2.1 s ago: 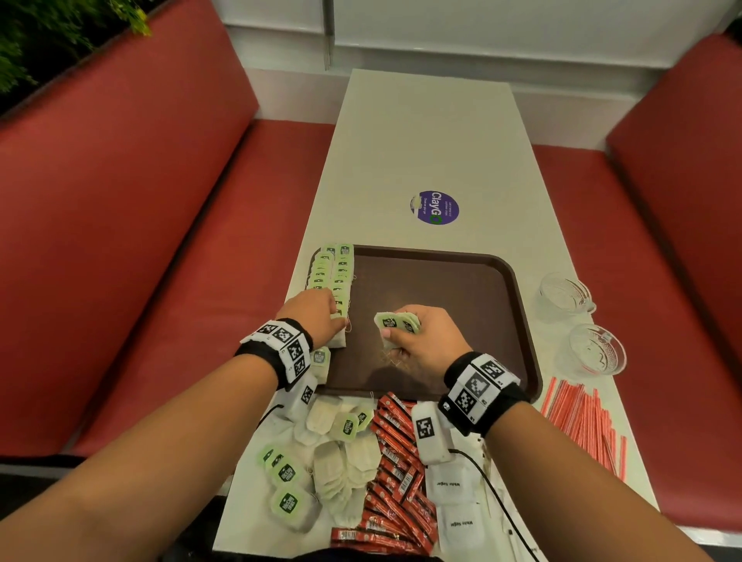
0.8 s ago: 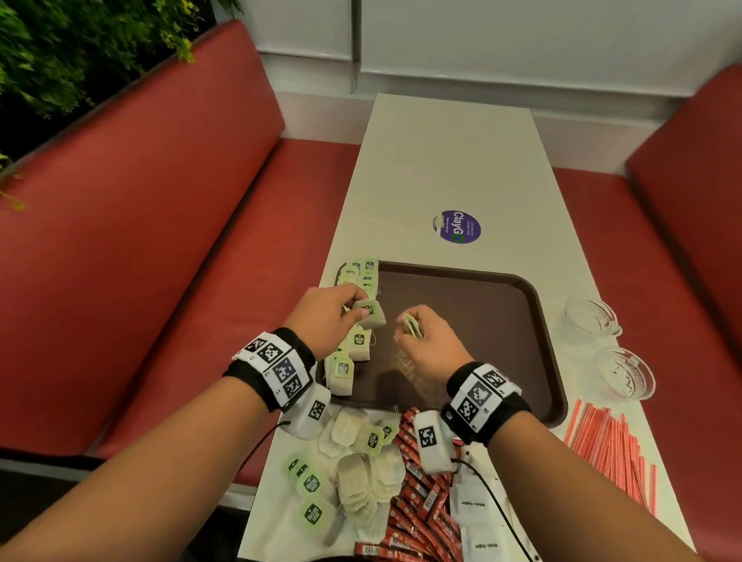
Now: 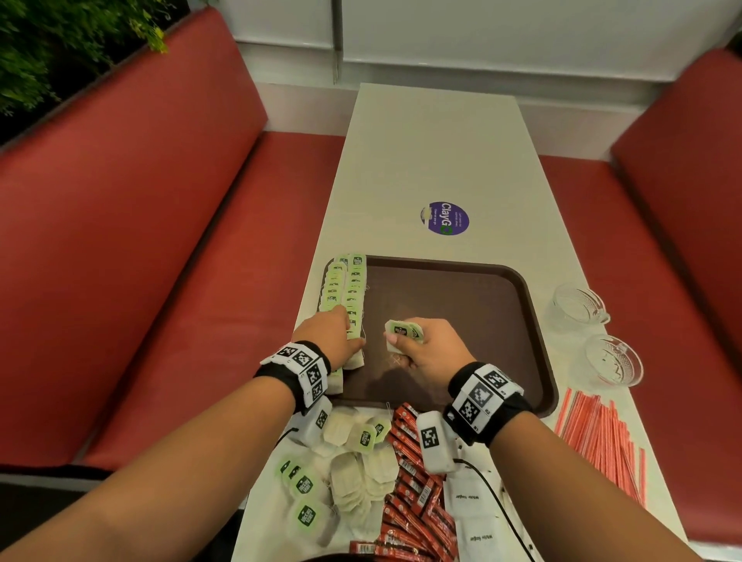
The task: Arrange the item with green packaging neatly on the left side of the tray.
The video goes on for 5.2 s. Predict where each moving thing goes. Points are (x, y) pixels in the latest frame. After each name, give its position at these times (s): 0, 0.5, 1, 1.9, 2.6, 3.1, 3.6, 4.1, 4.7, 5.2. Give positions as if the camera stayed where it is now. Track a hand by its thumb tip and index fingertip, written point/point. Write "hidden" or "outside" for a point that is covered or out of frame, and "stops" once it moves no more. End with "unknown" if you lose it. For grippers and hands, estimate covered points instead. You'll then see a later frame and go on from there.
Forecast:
green-tagged tea bag: (398, 335) (394, 339) (383, 330) (357, 350) hidden hidden hidden hidden hidden hidden
green-tagged tea bag: (413, 333) (415, 337) (406, 333) (406, 334) (382, 342) (353, 368) (350, 370) (348, 372) hidden hidden
green-tagged tea bag: (362, 438) (362, 438) (362, 438) (362, 438) (362, 438) (362, 438) (362, 438) (361, 434) (366, 372) (351, 379)
green-tagged tea bag: (380, 428) (380, 428) (380, 428) (380, 428) (380, 428) (380, 428) (378, 430) (379, 421) (386, 372) (373, 373)
left hand: (362, 338)/(345, 325) (381, 323)/(368, 330) (382, 321)/(380, 323) (368, 356)/(350, 345) (381, 330)/(381, 328) (354, 356)/(352, 348) (363, 361)/(350, 345) (359, 448)/(356, 427) (367, 367)/(364, 364) (351, 368)/(349, 361)
right hand: (388, 331)/(389, 341) (394, 343)/(396, 344) (383, 339)/(392, 346) (401, 341)/(399, 341) (373, 350)/(385, 328) (394, 414)/(383, 397) (379, 433)/(371, 426) (378, 424)/(377, 420) (364, 382)/(368, 380) (381, 376)/(366, 375)

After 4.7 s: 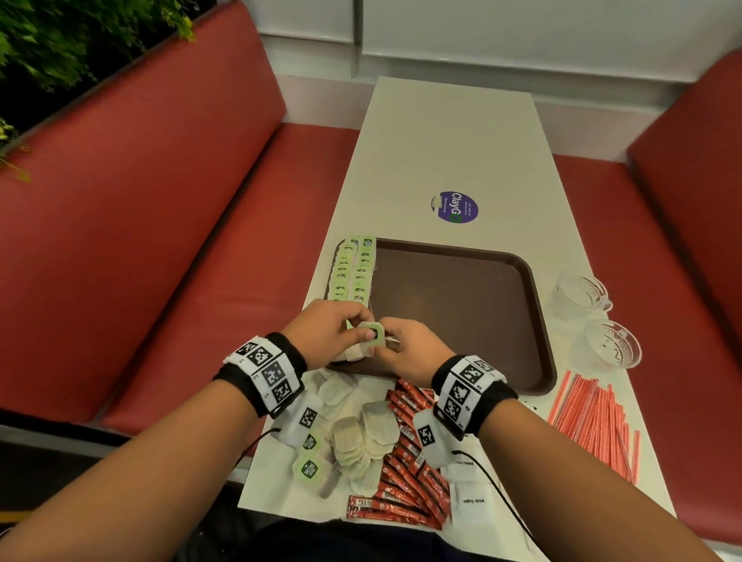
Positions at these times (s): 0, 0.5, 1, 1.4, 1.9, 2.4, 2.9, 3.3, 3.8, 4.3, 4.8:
green-tagged tea bag: (371, 337) (357, 349) stops
green-tagged tea bag: (391, 340) (378, 345) (370, 355) (372, 350) (385, 347) (397, 348) (410, 326) (428, 289) (445, 302) (428, 301) (425, 289)
green-tagged tea bag: hidden (337, 388) (337, 388) (337, 388) (339, 387) (367, 362) (391, 318) (388, 263) (387, 252) (387, 260) (386, 244)
left hand: (372, 333)/(370, 330) (357, 339)/(356, 333) (351, 348)/(344, 334) (340, 353)/(332, 332) (338, 392)/(321, 381) (367, 371)/(371, 361) (397, 310)/(396, 312) (382, 264)/(377, 266) (381, 256)/(373, 237) (398, 254)/(392, 255) (416, 287)/(428, 279)
right hand: (369, 348)/(372, 346) (385, 347)/(371, 348) (371, 360)/(370, 371) (371, 357)/(368, 352) (383, 344)/(383, 346) (395, 356)/(393, 355) (387, 329)/(396, 337) (411, 289)/(414, 289) (452, 288)/(421, 301) (432, 297)/(425, 292) (425, 283)/(430, 272)

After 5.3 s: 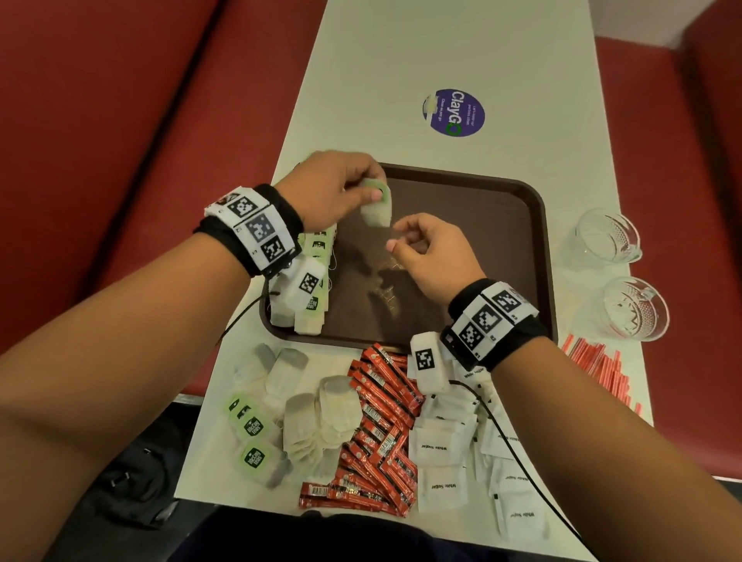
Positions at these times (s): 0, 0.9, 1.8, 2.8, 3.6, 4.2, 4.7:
green-tagged tea bag: (376, 203) (360, 196) (353, 184) (353, 184) (353, 184) (353, 184) hidden
green-tagged tea bag: hidden hidden (302, 420) (309, 345) (333, 303) (346, 204) (352, 189)
green-tagged tea bag: hidden hidden hidden hidden (379, 292) (399, 253) (411, 239)
green-tagged tea bag: hidden hidden hidden hidden (386, 298) (405, 257) (417, 243)
left hand: (376, 193)/(380, 191) (368, 183)/(350, 182) (286, 437)/(305, 410) (292, 350)/(305, 344) (317, 302)/(314, 302) (341, 192)/(338, 190) (351, 179)/(341, 175)
right hand: (389, 241)/(393, 234) (399, 350)/(395, 344) (322, 447)/(320, 408) (291, 368)/(293, 362) (331, 319)/(354, 306) (381, 266)/(375, 261) (407, 243)/(391, 249)

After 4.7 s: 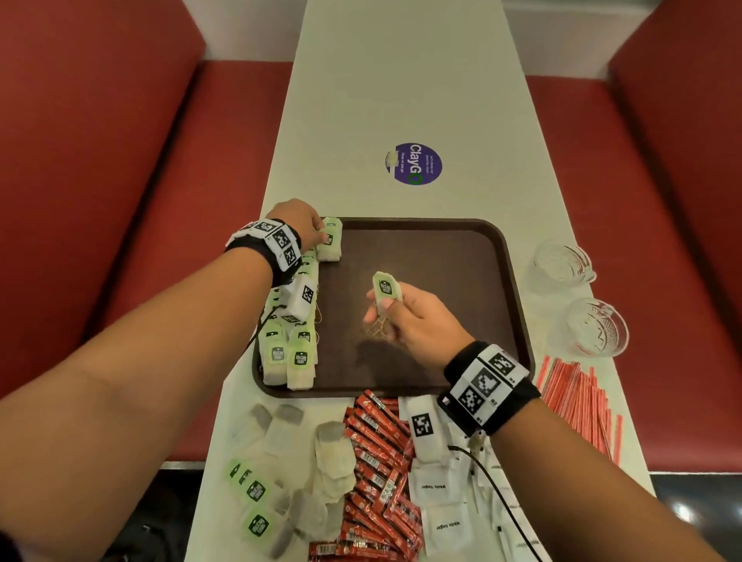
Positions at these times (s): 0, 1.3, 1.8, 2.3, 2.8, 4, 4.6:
green-tagged tea bag: (386, 291) (351, 240) (330, 258) hidden hidden hidden hidden
green-tagged tea bag: (392, 294) (389, 266) (399, 276) (397, 285) (379, 275) (334, 271) (321, 276)
left hand: (327, 236)/(318, 233) (349, 233)/(349, 232) (331, 246)/(323, 245) (339, 249)/(322, 241) (375, 271)/(370, 269) (339, 259)/(320, 245) (303, 443)/(317, 427)
right hand: (383, 295)/(369, 302) (371, 263)/(372, 274) (391, 268)/(382, 287) (389, 284)/(392, 289) (370, 275)/(373, 281) (398, 381)/(395, 393) (349, 471)/(330, 432)

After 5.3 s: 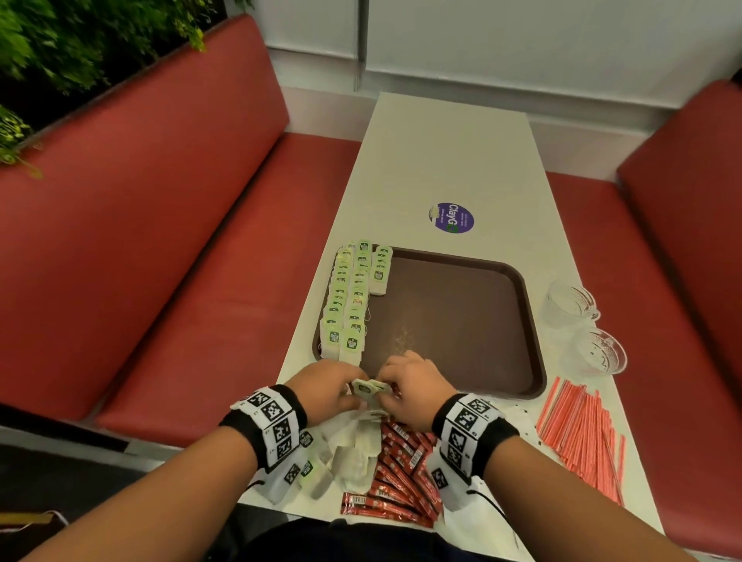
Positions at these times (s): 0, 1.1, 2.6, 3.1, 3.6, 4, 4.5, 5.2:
green-tagged tea bag: (368, 389) (389, 328) (384, 285) hidden hidden hidden hidden hidden
green-tagged tea bag: hidden (407, 331) (433, 306) (424, 290) (385, 288) (379, 294) stops
green-tagged tea bag: hidden (414, 332) (450, 299) (440, 295) (456, 288) (450, 294) (438, 297) (395, 278)
left hand: (367, 402)/(365, 393) (384, 325)/(385, 325) (415, 258)/(401, 264) (423, 279)/(419, 281) (387, 275)/(384, 276) (386, 276)/(375, 273) (405, 273)/(382, 272) (392, 273)/(390, 272)
right hand: (377, 391)/(376, 391) (388, 338)/(392, 344) (424, 305)/(430, 307) (410, 299)/(423, 306) (450, 299)/(453, 298) (441, 302)/(446, 303) (430, 305)/(432, 304) (396, 316)/(407, 307)

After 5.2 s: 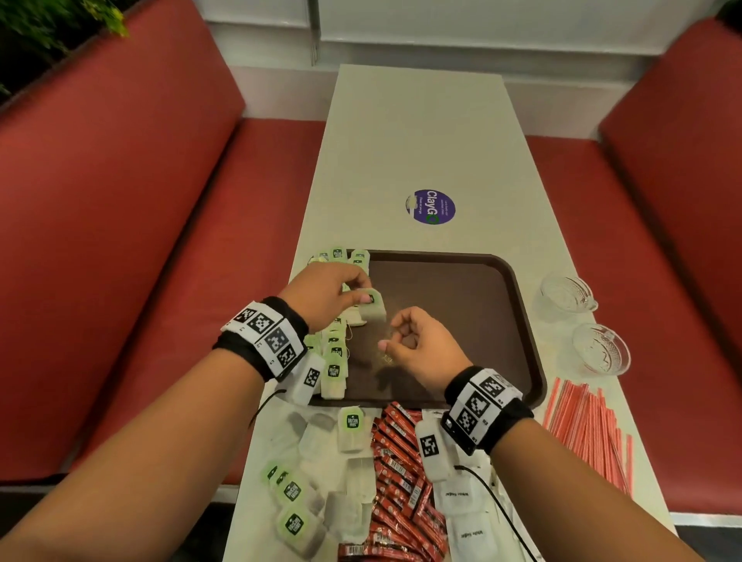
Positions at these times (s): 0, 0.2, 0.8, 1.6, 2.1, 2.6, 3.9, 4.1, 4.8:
green-tagged tea bag: (371, 304) (356, 308) (352, 319) (352, 319) (352, 319) (352, 319) (352, 319) (352, 319) hidden
green-tagged tea bag: (351, 428) (351, 428) (351, 428) (352, 428) (349, 433) (349, 433) (365, 356) (383, 347) (403, 332)
green-tagged tea bag: hidden (317, 434) (317, 434) (317, 434) (324, 443) (329, 431) (345, 356) (365, 349) (357, 329)
left hand: (367, 294)/(366, 293) (350, 294)/(350, 292) (370, 303)/(350, 292) (305, 436)/(318, 425) (315, 461)/(325, 433) (329, 436)/(322, 422) (350, 336)/(350, 343) (368, 350)/(365, 347) (360, 311)/(360, 313)
right hand: (377, 343)/(389, 330) (372, 382)/(382, 378) (353, 411)/(380, 406) (354, 416)/(372, 409) (349, 426)/(364, 418) (362, 419)/(364, 420) (345, 363)/(349, 357) (359, 352)/(363, 349) (400, 337)/(404, 339)

